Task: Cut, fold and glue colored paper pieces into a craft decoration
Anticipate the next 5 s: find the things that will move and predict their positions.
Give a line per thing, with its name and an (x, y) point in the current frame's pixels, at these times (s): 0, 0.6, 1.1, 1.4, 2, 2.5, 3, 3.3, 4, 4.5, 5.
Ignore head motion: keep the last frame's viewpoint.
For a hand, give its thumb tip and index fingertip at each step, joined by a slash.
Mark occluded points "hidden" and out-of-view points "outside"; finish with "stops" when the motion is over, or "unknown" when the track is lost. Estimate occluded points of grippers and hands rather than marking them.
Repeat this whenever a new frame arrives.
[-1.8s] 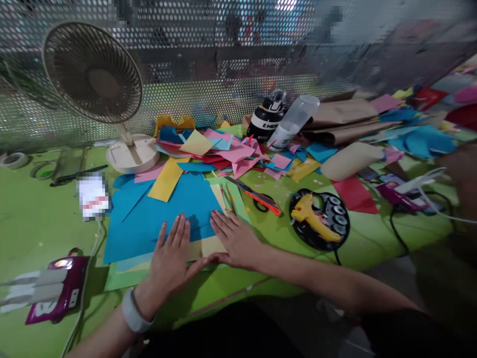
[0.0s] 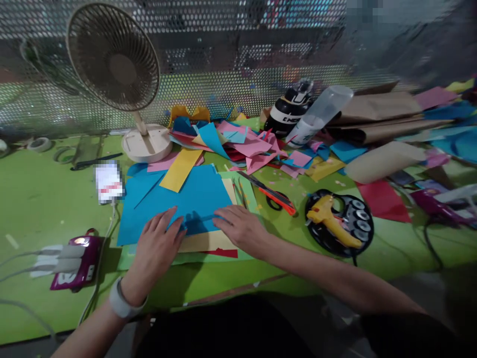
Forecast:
folded blue paper strip: (198, 221) (197, 221) (198, 218) (199, 217) (203, 219) (205, 215) (206, 215) (198, 213) (205, 215) (195, 222) (213, 217)
left hand: (184, 232)/(183, 219) (187, 227)/(190, 222) (187, 220)/(188, 221) (186, 222)/(193, 217) (214, 248)/(200, 216) (213, 249)/(203, 213) (211, 247)/(202, 213) (210, 248)/(202, 213) (210, 248)/(200, 212) (187, 259)/(171, 219) (231, 251)/(216, 211)
right hand: (219, 223)/(214, 220) (212, 218)/(207, 217) (210, 216)/(215, 218) (209, 214)/(213, 216) (208, 213)/(212, 217) (208, 212)/(213, 212) (208, 216)/(205, 204) (198, 254)/(199, 215) (208, 253)/(210, 212) (213, 251)/(214, 212) (218, 248)/(214, 213)

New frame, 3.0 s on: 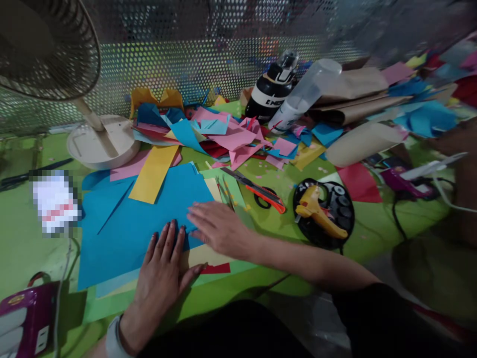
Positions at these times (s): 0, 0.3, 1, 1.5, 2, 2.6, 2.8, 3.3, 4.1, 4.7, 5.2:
folded blue paper strip: (189, 232) (180, 230) (189, 231) (178, 241) (198, 230) (180, 237) (181, 239) (178, 239) (171, 233) (170, 234) (152, 238)
pink paper piece: hidden hidden hidden hidden hidden hidden hidden hidden (236, 139) (211, 149) (160, 163)
left hand: (200, 267)/(185, 229) (199, 270)/(184, 230) (198, 269)/(183, 229) (173, 289)/(147, 246) (223, 269)/(200, 223) (186, 290)/(161, 242) (181, 293)/(157, 245) (178, 257)/(171, 240) (168, 225)/(166, 236) (168, 226)/(165, 238) (145, 233)/(147, 229)
right hand: (192, 234)/(188, 217) (186, 280)/(181, 231) (197, 277)/(194, 225) (202, 273)/(199, 223) (208, 263)/(199, 224) (203, 273)/(199, 225) (206, 269)/(202, 224) (192, 232)/(196, 227) (217, 179)/(215, 178) (194, 173)/(191, 170) (141, 201)/(126, 180)

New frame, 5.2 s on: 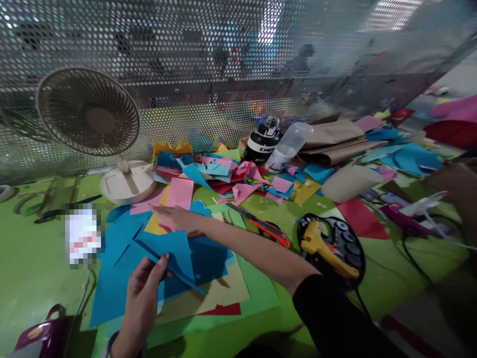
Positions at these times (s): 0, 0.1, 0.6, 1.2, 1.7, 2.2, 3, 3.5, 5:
folded blue paper strip: (170, 266) (170, 265) (177, 265) (180, 265) (183, 264) stops
pink paper piece: (179, 199) (178, 198) (169, 205) (172, 212) (184, 211) (168, 203) (189, 165) (166, 181) (160, 158)
golden yellow paper strip: (157, 218) (157, 218) (150, 223) (166, 206) (182, 199) (183, 190) (184, 180) (165, 189) (165, 161)
left hand: (165, 261)/(165, 258) (166, 260)/(167, 258) (174, 258)/(174, 261) (180, 257)/(177, 266) (184, 258)/(178, 268) (183, 258)/(175, 273) (185, 262)/(176, 279) stops
right hand: (160, 231)/(149, 212) (170, 226)/(159, 215) (175, 210)/(162, 204) (176, 213)/(170, 212) (189, 215)/(184, 213) (181, 198)/(175, 196) (191, 177)/(192, 186) (181, 186)/(177, 183) (183, 170)/(181, 169)

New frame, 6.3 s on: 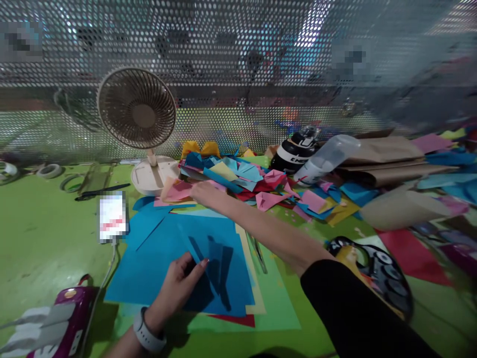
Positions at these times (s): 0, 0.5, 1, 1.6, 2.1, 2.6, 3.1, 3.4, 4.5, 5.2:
folded blue paper strip: (198, 261) (198, 259) (200, 259) (200, 261) (202, 259) (202, 255) (199, 249) (192, 251) (192, 252) (207, 243)
pink paper piece: (177, 191) (168, 197) (169, 195) (169, 183) (197, 156) (270, 188) (344, 219) stops
golden yellow paper strip: (168, 188) (162, 190) (165, 187) (170, 178) (218, 150) (217, 182) stops
pale yellow paper sheet: hidden (165, 209) (166, 207) (168, 197) (188, 182) (288, 197) (392, 213) stops
left hand: (208, 261)/(195, 274) (208, 260)/(195, 273) (208, 260)/(193, 273) (207, 262)/(192, 275) (209, 261)/(189, 273) (210, 260)/(188, 269) (207, 254)/(198, 267) (203, 252)/(193, 268) (202, 252)/(200, 261) (207, 263)/(204, 252)
right hand: (197, 195)/(195, 198) (175, 211)/(180, 202) (174, 214)/(181, 202) (186, 190)/(181, 189) (204, 172)/(199, 169) unknown

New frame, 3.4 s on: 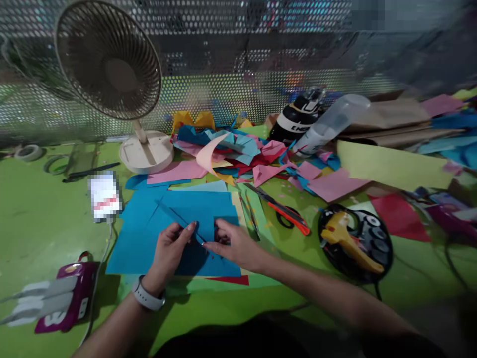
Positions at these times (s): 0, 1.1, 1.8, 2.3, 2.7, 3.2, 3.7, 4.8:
folded blue paper strip: (186, 225) (185, 226) (201, 216) (203, 240) (211, 230) (201, 231) (192, 220) (204, 244)
left hand: (197, 226)/(188, 240) (195, 225)/(194, 234) (201, 235)/(198, 226) (202, 243)/(204, 242) (204, 250)/(210, 241) (198, 240)/(201, 245) (181, 219)/(178, 231) (206, 241)/(198, 254)
right hand: (204, 245)/(206, 235) (212, 239)/(216, 239) (212, 233)/(220, 238) (219, 238)/(211, 234) (220, 245)/(214, 240) (214, 238)/(208, 229) (224, 240)/(214, 238) (209, 253)/(204, 250)

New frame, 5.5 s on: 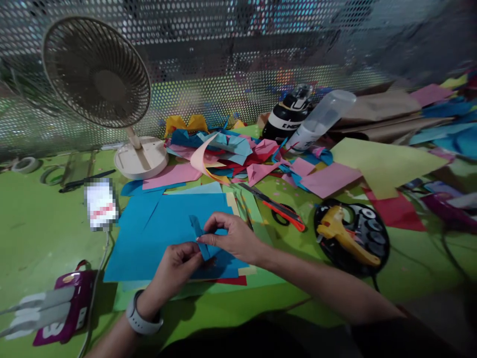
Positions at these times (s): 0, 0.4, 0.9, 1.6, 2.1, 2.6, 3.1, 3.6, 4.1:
folded blue paper strip: (200, 238) (201, 238) (201, 239) (200, 236) (191, 230) (190, 226) (186, 227) (194, 231) (194, 232)
left hand: (207, 254)/(201, 268) (206, 255)/(197, 270) (207, 257)/(199, 268) (210, 249)/(210, 256) (195, 239)/(193, 250) (192, 237)/(191, 249) (188, 234)/(187, 244) (200, 240)/(195, 256) (198, 236)/(192, 252)
right hand: (197, 239)/(206, 234) (197, 242)/(203, 224) (197, 242)/(201, 222) (196, 240)/(198, 222) (198, 243)/(214, 236) (201, 238)/(212, 235) (213, 227)/(217, 225) (205, 252)/(217, 243) (206, 244)/(221, 238)

